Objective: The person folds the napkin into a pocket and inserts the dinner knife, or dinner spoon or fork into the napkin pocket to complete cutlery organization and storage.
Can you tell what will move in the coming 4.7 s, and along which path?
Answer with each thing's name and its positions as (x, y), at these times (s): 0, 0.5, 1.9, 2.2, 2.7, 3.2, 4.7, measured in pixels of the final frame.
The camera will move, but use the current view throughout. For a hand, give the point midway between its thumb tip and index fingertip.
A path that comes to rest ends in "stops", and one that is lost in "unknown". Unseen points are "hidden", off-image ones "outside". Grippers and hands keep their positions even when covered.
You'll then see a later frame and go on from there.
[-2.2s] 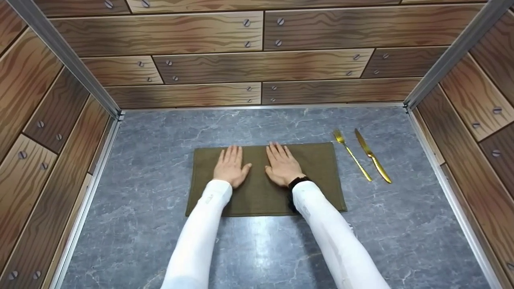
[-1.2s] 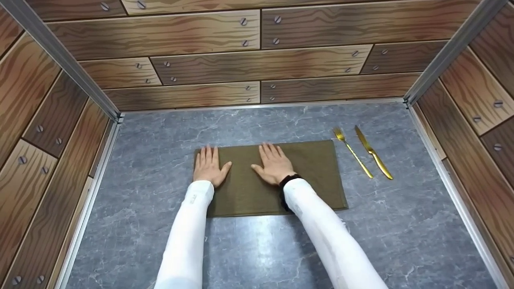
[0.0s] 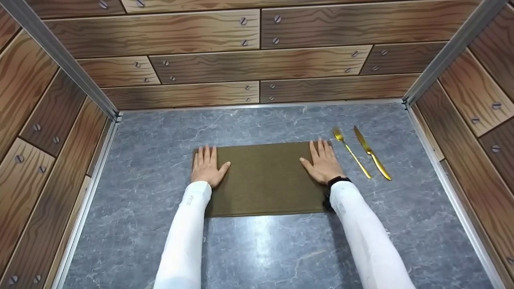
left hand: (230, 158) (235, 158) (229, 193) (230, 193) (295, 211) (351, 217) (344, 215)

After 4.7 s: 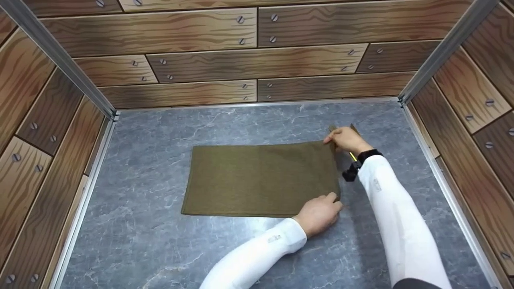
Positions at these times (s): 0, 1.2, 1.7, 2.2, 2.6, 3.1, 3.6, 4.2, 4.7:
olive green cloth napkin: (263, 178) (286, 184) (275, 180) (261, 183) (256, 186) (255, 189) (252, 190) stops
left hand: (341, 212) (353, 199) (300, 201) (248, 211) (235, 215) (230, 217) (223, 215) (219, 206) (240, 181)
right hand: (334, 144) (348, 129) (303, 128) (255, 140) (241, 150) (243, 156) stops

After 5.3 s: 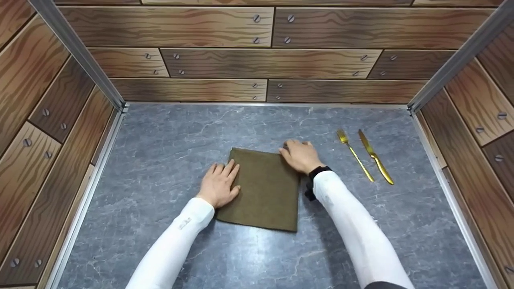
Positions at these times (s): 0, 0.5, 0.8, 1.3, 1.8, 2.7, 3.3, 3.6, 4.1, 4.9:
left hand: (248, 178) (256, 169) (253, 165) (253, 164) (262, 177) unknown
right hand: (289, 151) (288, 164) (291, 169) (291, 167) (281, 180) (281, 197) (282, 182) (278, 162) (282, 160) (301, 218)

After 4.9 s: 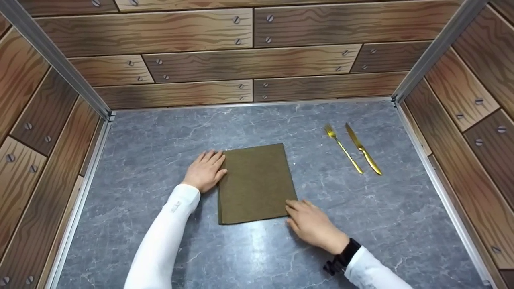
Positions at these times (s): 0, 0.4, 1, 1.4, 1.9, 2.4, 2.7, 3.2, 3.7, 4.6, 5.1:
olive green cloth napkin: (255, 183) (261, 178) (266, 174) stops
left hand: (235, 167) (231, 179) (246, 209) (246, 207) (248, 208) (290, 206) (294, 205) (283, 186) (267, 170) (245, 162) (244, 162)
right hand: (293, 214) (305, 189) (298, 153) (297, 152) (305, 177) (312, 192) (309, 192) (308, 181) (299, 199) (298, 199) (286, 173)

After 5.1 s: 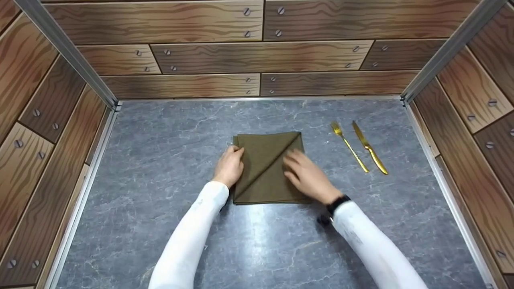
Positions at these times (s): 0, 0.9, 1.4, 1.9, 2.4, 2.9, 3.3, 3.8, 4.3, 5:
left hand: (249, 157) (250, 158) (267, 182) (269, 186) unknown

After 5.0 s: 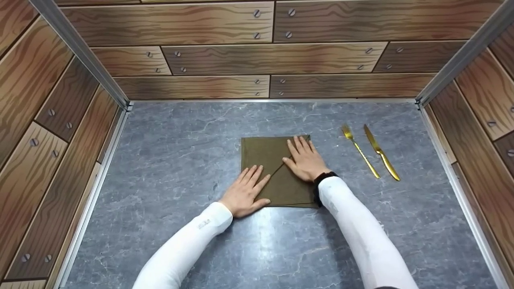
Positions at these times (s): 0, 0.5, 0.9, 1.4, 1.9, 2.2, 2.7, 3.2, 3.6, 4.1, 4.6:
olive green cloth napkin: (279, 171) (279, 171) (279, 171) (278, 171) (288, 174) (296, 176) (300, 176) (301, 176) (300, 177) (277, 174) (231, 133)
left hand: (276, 190) (264, 179) (247, 188) (257, 192) (268, 201) (281, 203) (283, 208) (284, 208) (283, 214) (262, 200) (236, 169)
right hand: (293, 153) (293, 154) (285, 156) (283, 159) (294, 159) (289, 154) (259, 160) (265, 160) (265, 159) (261, 137) (248, 109)

